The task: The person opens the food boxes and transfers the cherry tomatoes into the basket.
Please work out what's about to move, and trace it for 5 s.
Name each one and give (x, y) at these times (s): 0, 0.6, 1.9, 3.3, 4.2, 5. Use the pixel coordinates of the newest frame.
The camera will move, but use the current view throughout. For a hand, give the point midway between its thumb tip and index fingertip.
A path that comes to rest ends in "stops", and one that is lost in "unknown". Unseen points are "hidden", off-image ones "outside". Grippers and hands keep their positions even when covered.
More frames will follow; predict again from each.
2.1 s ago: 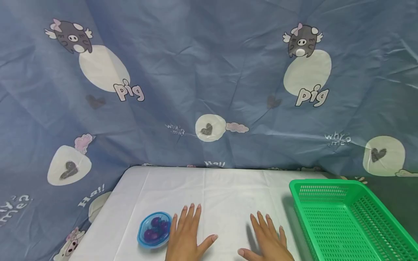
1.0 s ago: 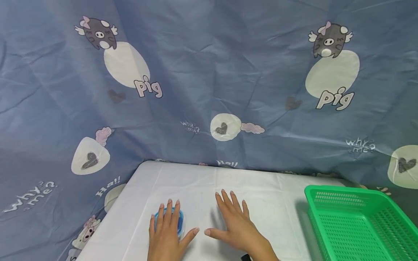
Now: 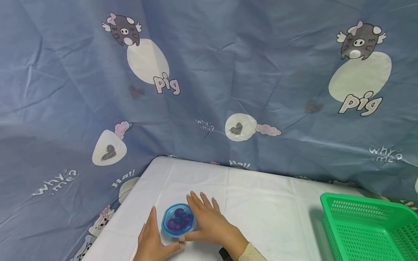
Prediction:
blue plastic lid: (178, 219) (177, 219) (199, 211) (256, 215) stops
left hand: (164, 224) (166, 220) (172, 219) stops
right hand: (180, 216) (172, 220) (195, 210) (252, 218) (234, 207) (191, 211)

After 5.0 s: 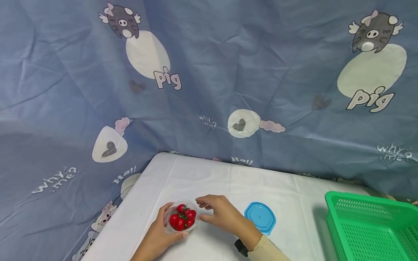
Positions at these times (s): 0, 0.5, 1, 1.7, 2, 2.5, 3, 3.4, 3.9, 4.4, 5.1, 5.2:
red cherry tomato: (191, 214) (191, 214) hidden hidden hidden (185, 223) (193, 211) (206, 201) (226, 194) (261, 197) (336, 209) (346, 212)
right hand: (193, 208) (184, 211) (183, 216) (177, 226) (178, 225) (177, 228) (185, 213) (198, 203) (216, 197) (250, 201) (324, 210) (333, 212)

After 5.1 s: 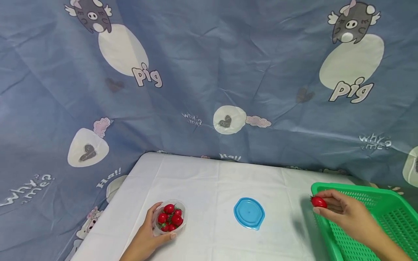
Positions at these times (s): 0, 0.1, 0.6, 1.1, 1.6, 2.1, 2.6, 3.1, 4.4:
red cherry tomato: (319, 202) (329, 204) (340, 214) (339, 219) (342, 222) stops
right hand: (309, 203) (318, 204) (328, 213) (328, 219) (332, 220) (332, 205) (296, 187) (230, 200) (166, 227)

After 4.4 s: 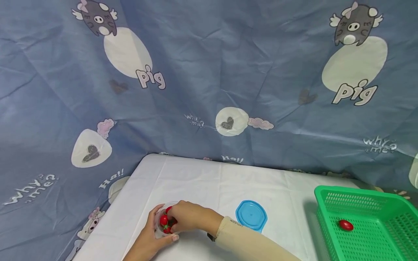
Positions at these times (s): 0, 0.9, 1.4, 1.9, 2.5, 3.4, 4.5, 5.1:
red cherry tomato: hidden (172, 228) (173, 223) (177, 208) (194, 196) (226, 195) (290, 183) (329, 192)
right hand: (168, 229) (167, 237) (165, 228) (169, 211) (184, 201) (216, 198) (278, 184) (318, 191)

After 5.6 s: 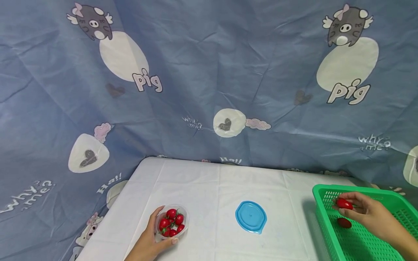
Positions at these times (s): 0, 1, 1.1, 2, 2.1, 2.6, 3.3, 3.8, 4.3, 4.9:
red cherry tomato: (344, 204) (346, 213) (344, 213) (343, 218) stops
right hand: (334, 203) (334, 213) (333, 214) (333, 220) (334, 221) (336, 209) (308, 180) (255, 181) (208, 205) (177, 218)

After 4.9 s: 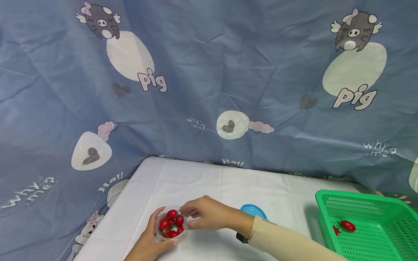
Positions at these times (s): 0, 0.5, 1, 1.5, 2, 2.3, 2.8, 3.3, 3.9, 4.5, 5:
red cherry tomato: (165, 225) (165, 225) (165, 225) (166, 231) (168, 232) (167, 230) (167, 229) (167, 229) (178, 218) (204, 202) (235, 192)
right hand: (178, 219) (163, 228) (159, 230) (159, 235) (165, 238) (161, 234) (161, 231) (160, 232) (173, 219) (198, 205) (229, 194)

